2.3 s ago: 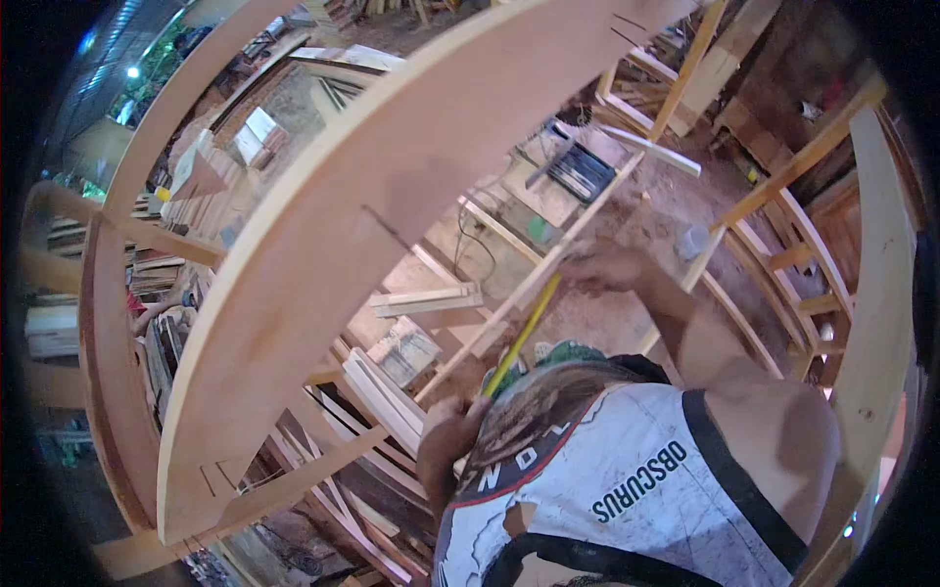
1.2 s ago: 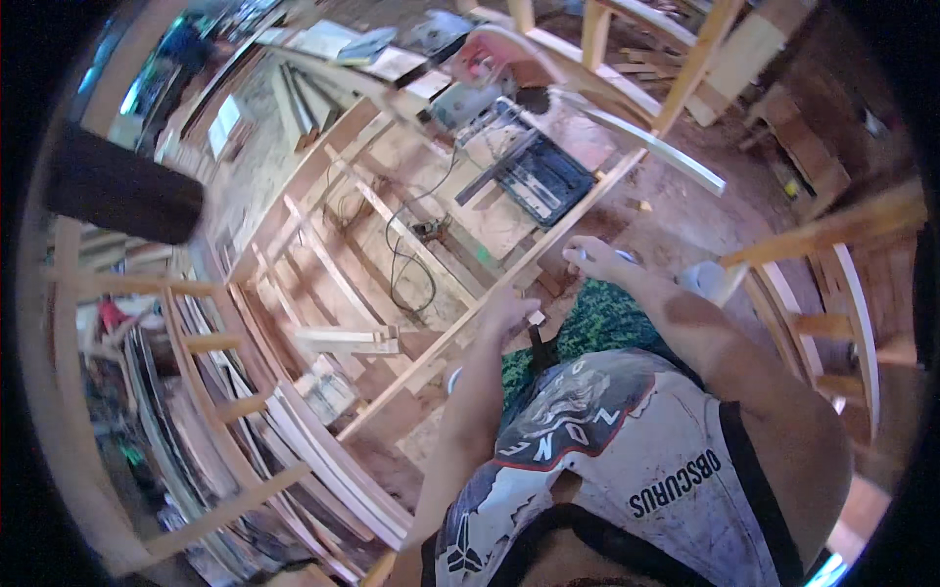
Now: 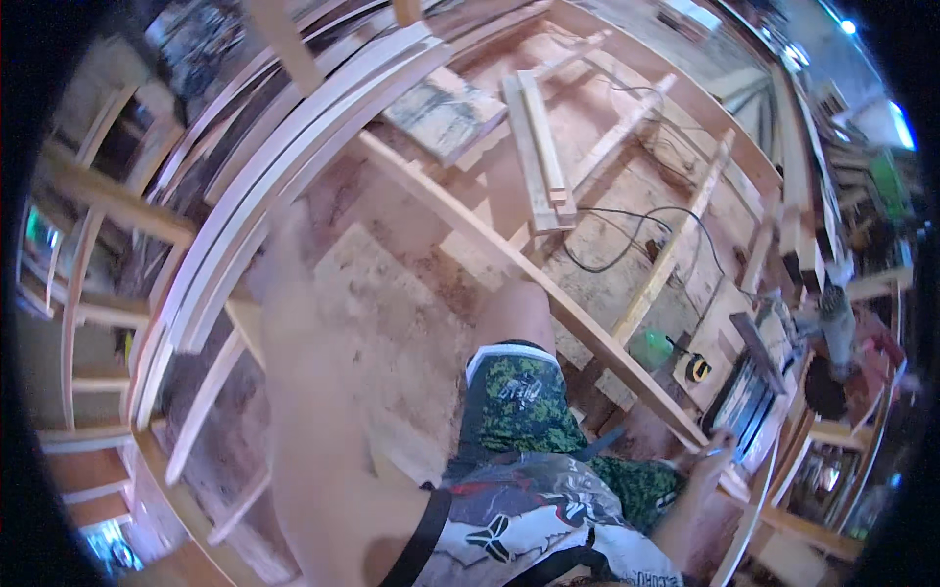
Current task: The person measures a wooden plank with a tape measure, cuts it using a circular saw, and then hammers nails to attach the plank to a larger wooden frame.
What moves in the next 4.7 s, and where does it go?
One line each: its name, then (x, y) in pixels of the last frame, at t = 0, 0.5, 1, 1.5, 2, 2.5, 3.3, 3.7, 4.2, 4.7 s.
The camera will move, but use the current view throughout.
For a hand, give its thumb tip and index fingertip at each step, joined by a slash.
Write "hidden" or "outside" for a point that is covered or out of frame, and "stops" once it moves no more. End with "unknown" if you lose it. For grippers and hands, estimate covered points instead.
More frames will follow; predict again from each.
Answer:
long pale wooden plank: (272, 183) (325, 140) (427, 213) (637, 340) (681, 299) (675, 282) (699, 292) stops
light blue pen: (715, 452) (729, 458) (744, 465) (716, 396) (860, 481) hidden hidden hidden hidden hidden
red and grey circular chop saw: (849, 352) (849, 352) (849, 352) (849, 352) (849, 352) (841, 360) (836, 378) (836, 378) (836, 377) (825, 389)
left hand: (303, 181)/(285, 187) (272, 203)/(256, 201) (372, 310)/(364, 289) (527, 298)/(527, 275) (638, 276)/(630, 247) (649, 269)/(638, 243) (720, 334)/(716, 315) stops
right hand: (725, 421)/(723, 423) (757, 486)/(751, 483) (769, 432)/(767, 426) (722, 381)/(715, 376) (866, 470)/(868, 460) (896, 333)/(898, 336) (882, 371)/(887, 372) (875, 368)/(869, 369) (874, 381)/(867, 378) (873, 382)/(866, 378)

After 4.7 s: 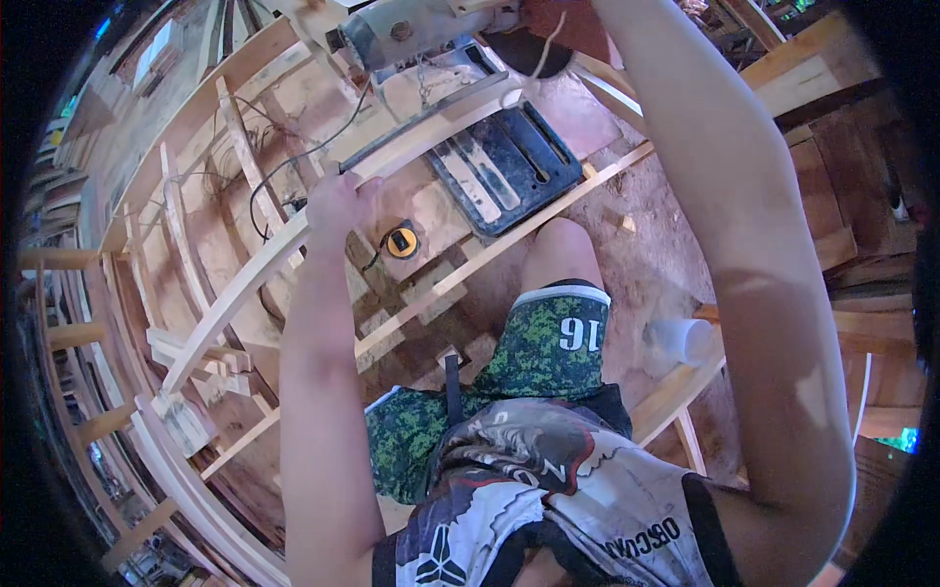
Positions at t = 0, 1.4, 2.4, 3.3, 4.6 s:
red and grey circular chop saw: (477, 22) (488, 11) (478, 21) (485, 45) outside
left hand: (378, 179)/(353, 178) (380, 178)/(349, 184) (381, 178)/(353, 182) (382, 177)/(355, 184) (247, 265)/(267, 266)
right hand: outside outside outside outside/(509, 9) outside

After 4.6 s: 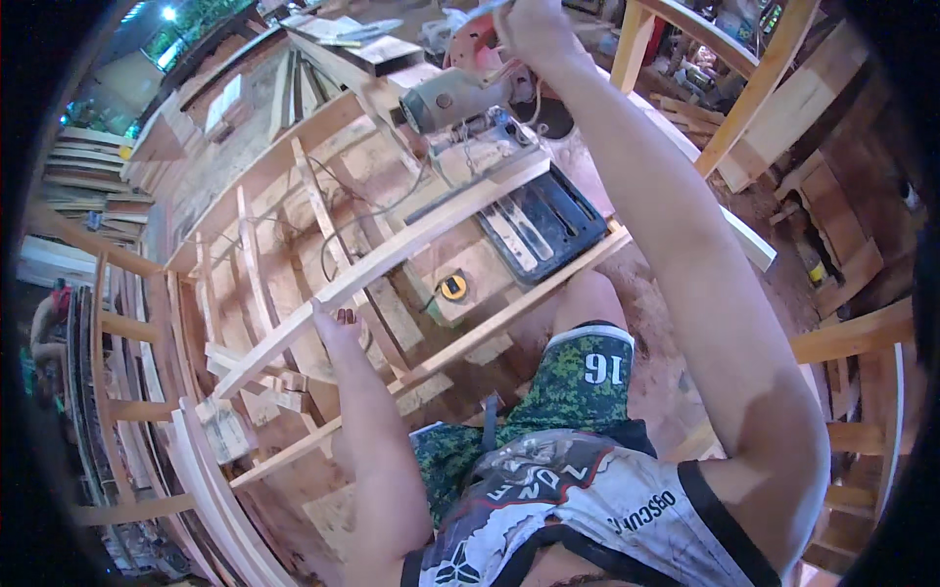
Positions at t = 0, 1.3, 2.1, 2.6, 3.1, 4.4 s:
long pale wooden plank: (370, 267) (338, 462) outside (382, 448) (356, 375) (391, 298)
light blue pen: (492, 6) (559, 309) (568, 296) (455, 388) (494, 314) (528, 302)
red and grey circular chop saw: (492, 85) (486, 65) stops
left hand: (315, 300)/(332, 305) (213, 555)/(218, 524) (205, 585)/(229, 584) (382, 457)/(368, 451) (364, 385)/(357, 377) (473, 294)/(447, 299)
right hand: (507, 6)/(518, 5) (528, 273)/(529, 282) (517, 263)/(507, 267) (455, 396)/(425, 366) (480, 300)/(468, 277) (510, 284)/(518, 280)

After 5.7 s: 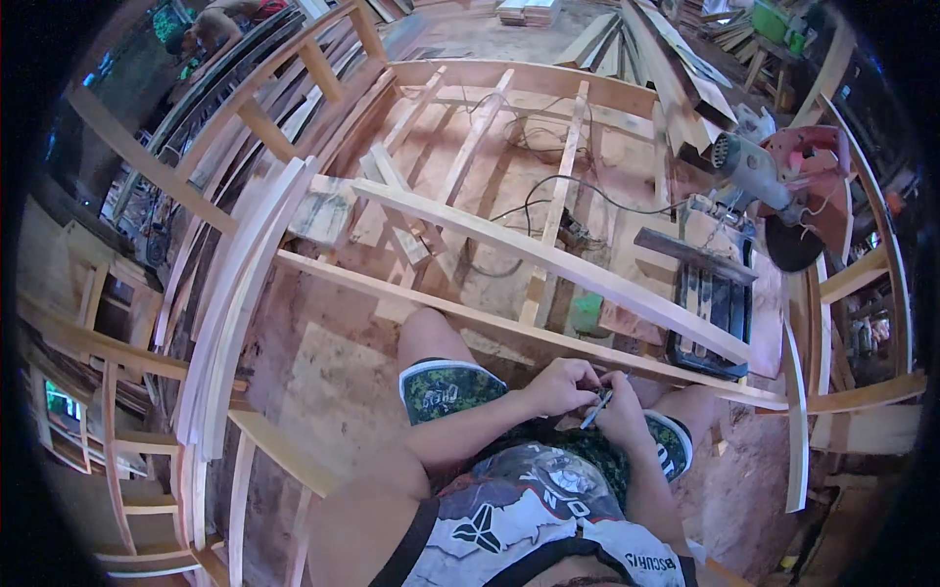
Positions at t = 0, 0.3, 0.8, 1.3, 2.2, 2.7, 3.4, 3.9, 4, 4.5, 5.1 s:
yellow and black tape measure: (604, 393) (627, 391) (698, 380) (638, 309) (713, 365) (746, 355) (742, 357) (738, 357) (737, 357) (735, 354) (744, 355)
light blue pen: (595, 411) (623, 409) (689, 398) (621, 313) (691, 362) (734, 350) (728, 352) (722, 349) (717, 346) (713, 342) (742, 343)
left hand: (594, 395)/(593, 383) (535, 347)/(533, 340) (435, 219)/(432, 222) (442, 206)/(437, 207) (452, 232)/(447, 229) (621, 303)/(625, 287) (656, 319)/(631, 303) (697, 333)/(667, 317) (695, 332)/(667, 317) (689, 331)/(667, 312) (690, 330)/(672, 311)
right hand: (584, 402)/(602, 381) (620, 397)/(630, 385) (697, 374)/(698, 372) (633, 308)/(634, 303) (698, 359)/(698, 354) (734, 357)/(732, 350) (724, 354)/(726, 356) (720, 350)/(723, 353) (716, 347)/(721, 350) (717, 342)/(723, 340) (720, 309)/(710, 316)

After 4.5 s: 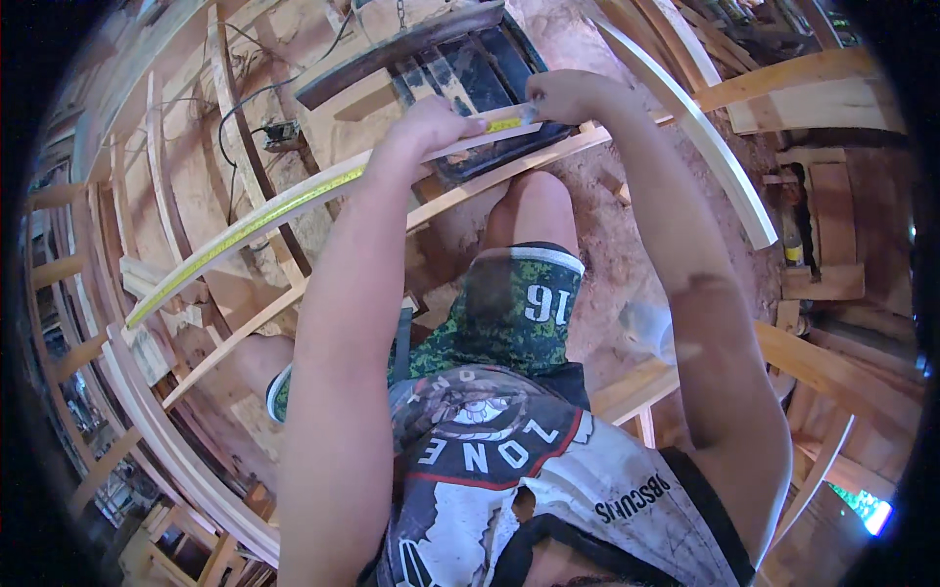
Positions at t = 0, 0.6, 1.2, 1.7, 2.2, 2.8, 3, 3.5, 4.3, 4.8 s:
yellow and black tape measure: (561, 114) (578, 107) (595, 96) (589, 97) (589, 98) (587, 97) (587, 97) (587, 96) (579, 95) (554, 110)
long pale wooden plank: (311, 191) (312, 189) (317, 188) stops
light blue pen: (527, 113) (563, 95) (567, 79) (551, 74) (549, 76) (534, 83) (532, 84) (532, 84) (525, 106) (546, 118)
left hand: (484, 124)/(446, 122) (483, 124)/(449, 118) (475, 123)/(444, 118) (477, 124)/(444, 122) (481, 126)/(444, 122) (479, 124)/(445, 122) (480, 125)/(446, 124) (476, 124)/(442, 121) (471, 125)/(434, 119) (462, 120)/(430, 112)
right hand: (531, 111)/(540, 100) (496, 78)/(492, 94) (520, 97)/(518, 95) (508, 98)/(511, 103) (511, 96)/(510, 99) (510, 97)/(513, 104) (509, 99)/(513, 106) (507, 97)/(512, 103) (500, 99)/(500, 95) (544, 100)/(542, 89)

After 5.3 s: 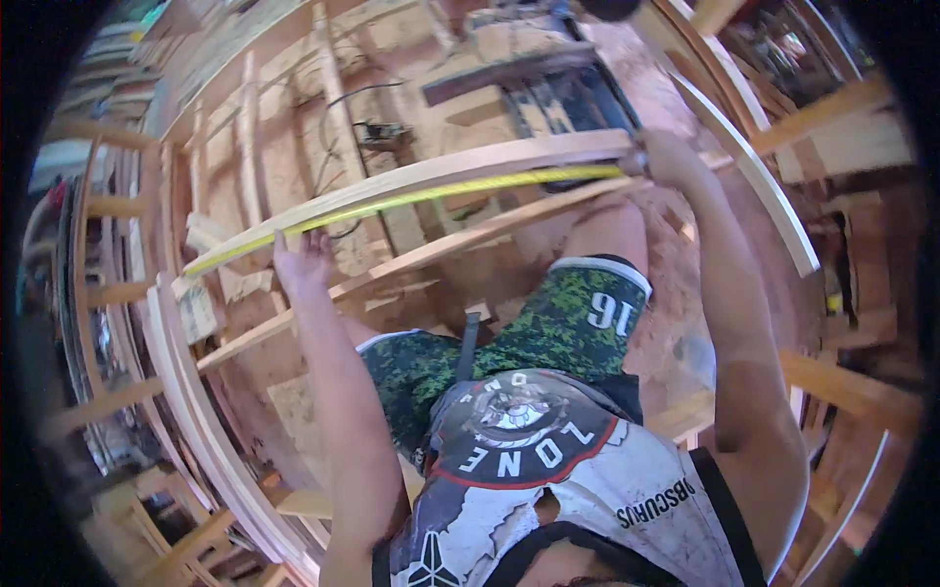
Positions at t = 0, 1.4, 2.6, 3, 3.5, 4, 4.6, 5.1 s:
yellow and black tape measure: (637, 164) (492, 174) (490, 137) (490, 137) (490, 137) hidden hidden hidden
long pale wooden plank: (397, 182) (397, 182) (409, 128) (374, 138) (372, 137) (338, 154) (344, 156) (334, 155)
light blue pen: (634, 161) (573, 238) (504, 130) (524, 125) (526, 10) (409, 139) stops
left hand: (280, 221)/(298, 223) (473, 144)/(472, 169) (389, 157)/(351, 159) (390, 149)/(359, 145) (437, 109)/(415, 107) (256, 251)/(254, 266) (259, 244)/(259, 257) (263, 240)/(261, 252)
right hand: (628, 157)/(638, 149) (538, 192)/(532, 184) (519, 105)/(554, 75) (516, 99)/(533, 74) outside (396, 135)/(382, 107) (401, 135)/(390, 118) (395, 132)/(389, 118)

